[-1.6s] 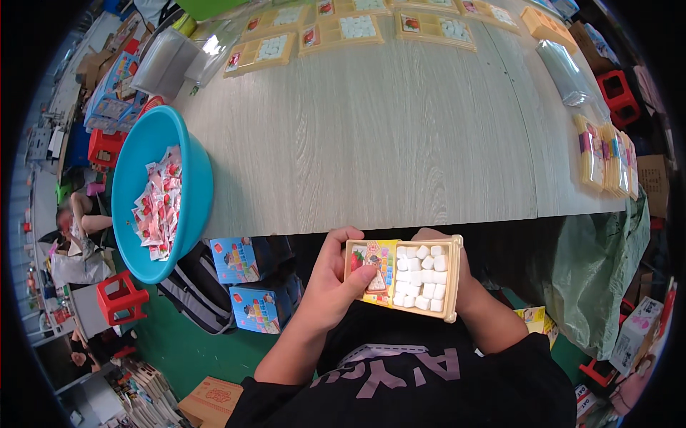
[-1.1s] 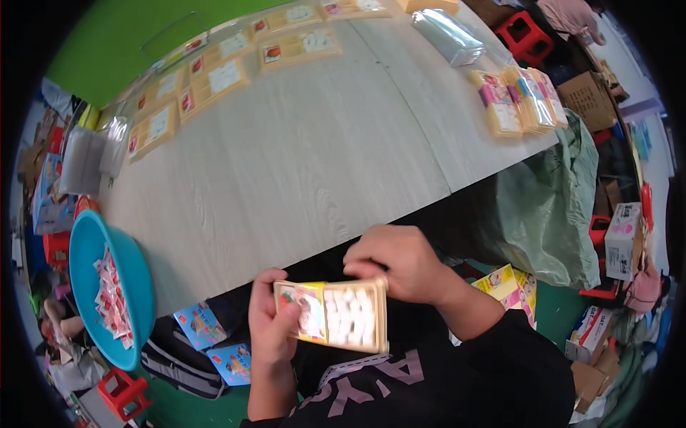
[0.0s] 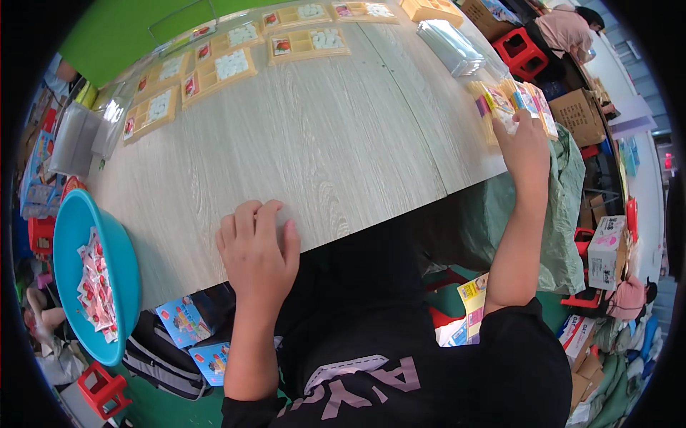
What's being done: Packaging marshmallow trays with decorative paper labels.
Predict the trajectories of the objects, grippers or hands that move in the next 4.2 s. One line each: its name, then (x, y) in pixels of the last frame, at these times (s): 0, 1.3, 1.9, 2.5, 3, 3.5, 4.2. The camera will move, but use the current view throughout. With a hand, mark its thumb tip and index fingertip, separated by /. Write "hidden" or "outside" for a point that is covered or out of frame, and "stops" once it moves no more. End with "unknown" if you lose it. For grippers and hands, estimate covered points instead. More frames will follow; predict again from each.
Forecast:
yellow label backing sheet: (474, 305) (486, 318) (491, 323) (489, 286) (409, 299) (303, 209) (300, 200)
purple label strip: hidden (486, 333) (493, 343) hidden hidden (331, 193) (316, 187)
pink label strip: hidden (482, 313) (491, 318) hidden hidden (269, 210) (274, 237)
left hand: (282, 225)/(274, 205) (268, 223)/(258, 203) (273, 221)/(265, 202) (273, 227)/(268, 209) (368, 310)/(368, 291) (223, 247)/(208, 226) (283, 183)/(275, 155)
right hand: (499, 121)/(519, 120) (501, 304)/(513, 293) (509, 319)/(507, 311) (529, 325)/(527, 325) (470, 277)/(460, 262) (349, 132)/(339, 118) (297, 146)/(289, 129)

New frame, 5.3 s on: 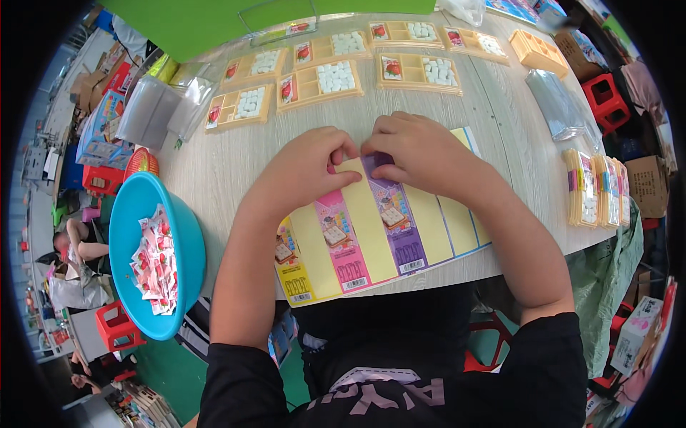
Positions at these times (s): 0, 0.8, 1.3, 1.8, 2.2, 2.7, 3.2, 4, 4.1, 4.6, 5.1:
yellow label backing sheet: (375, 219) (375, 219) (375, 219) (385, 216) (391, 228) stops
purple label strip: (394, 212) (394, 212) (396, 208) (482, 236) (523, 260) (547, 246) (539, 231) (525, 305) (523, 306) (453, 265) (424, 237)
beige marshmallow tray: (418, 72) (418, 72) (418, 72) (418, 72) (418, 72) (418, 72) (418, 80) (431, 220) (430, 222) (426, 226) (426, 226)
pink label strip: (339, 233) (339, 233) (339, 233) (344, 237) (358, 246) stops
left hand: (355, 181)/(347, 161) (354, 177)/(349, 161) (352, 176)/(349, 159) (362, 175)/(358, 158) (355, 180)/(361, 166) (409, 105)/(412, 73) (416, 99)/(411, 81) (419, 249)/(432, 215) (421, 251)/(433, 215) (428, 308)/(395, 237) (425, 299)/(423, 272)
right hand: (380, 171)/(374, 154) (397, 166)/(398, 157) (388, 162)/(380, 150) (578, 256)/(575, 234) (617, 180)/(596, 164) (600, 174)/(579, 160) (575, 137)/(555, 130) (525, 242)/(522, 218) (521, 242)/(518, 219) (433, 196)/(438, 187) (423, 177)/(427, 170)

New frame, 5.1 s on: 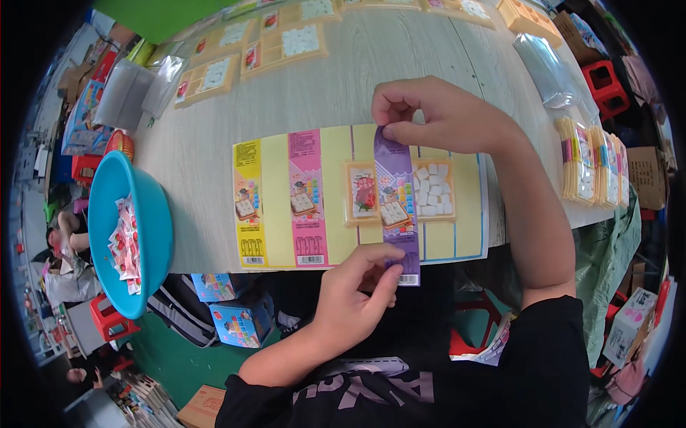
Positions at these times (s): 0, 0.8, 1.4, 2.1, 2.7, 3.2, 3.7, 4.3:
purple label strip: (397, 203) (391, 200) (391, 202) (392, 201) (387, 199) (392, 193) (380, 235) (353, 323)
beige marshmallow tray: (399, 192) (399, 192) (399, 192) (399, 192) (400, 193) (401, 188) (390, 218) (371, 304)
left hand: (397, 273)/(394, 243) (390, 272)/(393, 255) (389, 272)/(394, 254) (364, 289)/(373, 267) (360, 220)/(357, 147) (367, 219)/(360, 144) (346, 260)/(313, 167) (356, 305)/(336, 261)
right hand: (392, 135)/(396, 128) (387, 131)/(394, 127) (387, 138)/(395, 130) (391, 169)/(395, 132) (387, 169)/(389, 131) (390, 167)/(389, 128) (384, 196)/(376, 148) (376, 275)/(381, 264)

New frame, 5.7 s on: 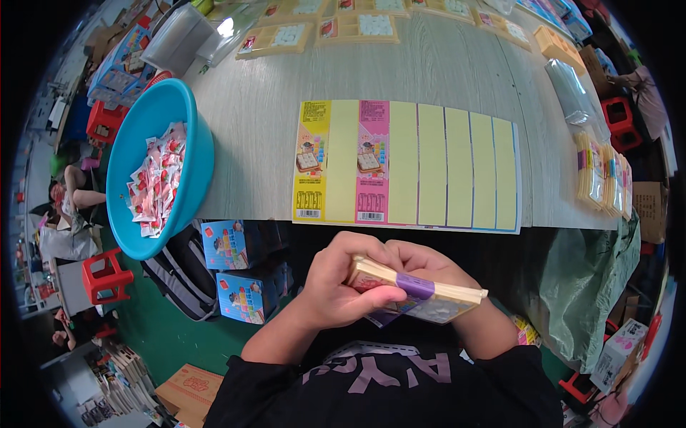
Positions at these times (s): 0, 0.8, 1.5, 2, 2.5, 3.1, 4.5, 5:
purple label strip: (407, 294) (361, 273) (381, 293) (382, 296) (391, 289) (394, 304) (596, 163) (591, 159)
beige marshmallow tray: (416, 291) (386, 273) (403, 296) (405, 299) (407, 291) (412, 312) (597, 174) (594, 167)
left hand: (403, 297)/(379, 250) (330, 242)/(316, 227) (370, 267)/(357, 250) (368, 271)/(353, 253) (381, 269)/(361, 251) (387, 286)/(372, 263) (311, 187)/(312, 162) (309, 175)/(308, 149)
right hand: (400, 274)/(383, 269) (375, 296)/(374, 274) (393, 304)/(396, 277) (390, 296)/(390, 274) (395, 294)/(397, 271) (397, 288)/(419, 226) (595, 179)/(611, 186) (587, 164)/(601, 167)

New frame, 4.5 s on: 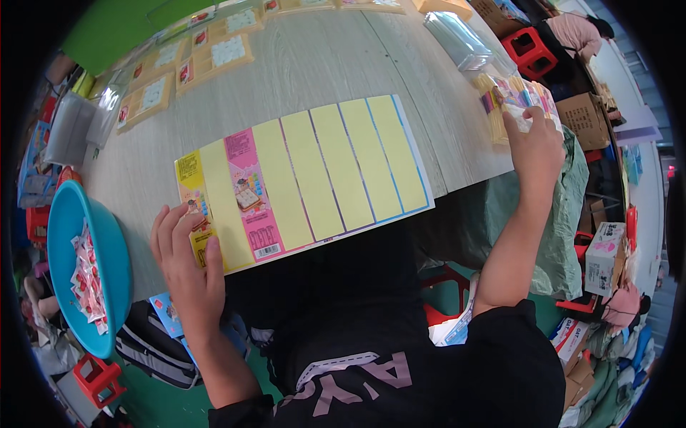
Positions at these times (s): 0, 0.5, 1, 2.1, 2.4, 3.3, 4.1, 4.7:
pink label strip: (251, 195) (251, 195) (251, 195) (251, 195) (251, 195) (257, 198) (446, 218) (446, 245)
beige marshmallow tray: (214, 61) (214, 61) (214, 61) (214, 61) (214, 61) (214, 61) (214, 61) (224, 72)
left hand: (207, 241)/(198, 218) (201, 231)/(190, 208) (231, 214)/(210, 170) (232, 210)/(211, 172) (233, 209)/(211, 172) (236, 205)/(215, 167) (205, 103)/(190, 78) (223, 90)/(211, 54)
right hand: (508, 115)/(529, 116) (491, 104)/(509, 101) (247, 157)/(240, 130) (248, 157)/(234, 132) (248, 158)/(233, 133) (253, 149)/(255, 139) (543, 223)/(552, 210) (532, 229)/(546, 221)

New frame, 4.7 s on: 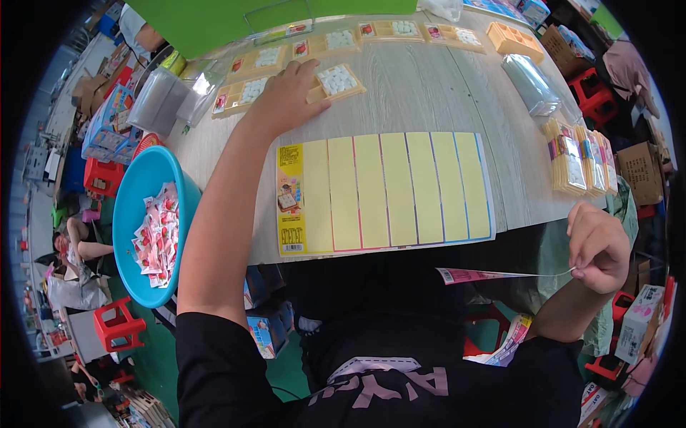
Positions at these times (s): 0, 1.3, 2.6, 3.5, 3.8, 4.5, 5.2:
pink label strip: (498, 275) (489, 322) (502, 285) (498, 257) (495, 251) (496, 260) (484, 300)
beige marshmallow tray: (325, 86) (368, 178) stops
clear plastic tray lid: (279, 19) (279, 19) (279, 19) (279, 19) (282, 15) outside (328, 136)
left hand: (323, 102)/(313, 66) (371, 203)/(368, 147) (280, 90)/(267, 79) (310, 30)/(305, 24) (329, 38)/(323, 35) outside (324, 180)/(320, 105)
right hand: (571, 271)/(583, 266) (555, 294)/(569, 284) (561, 265)/(567, 260) (544, 226)/(547, 221) (543, 223)/(546, 219) (545, 232)/(549, 227) (539, 279)/(543, 273)

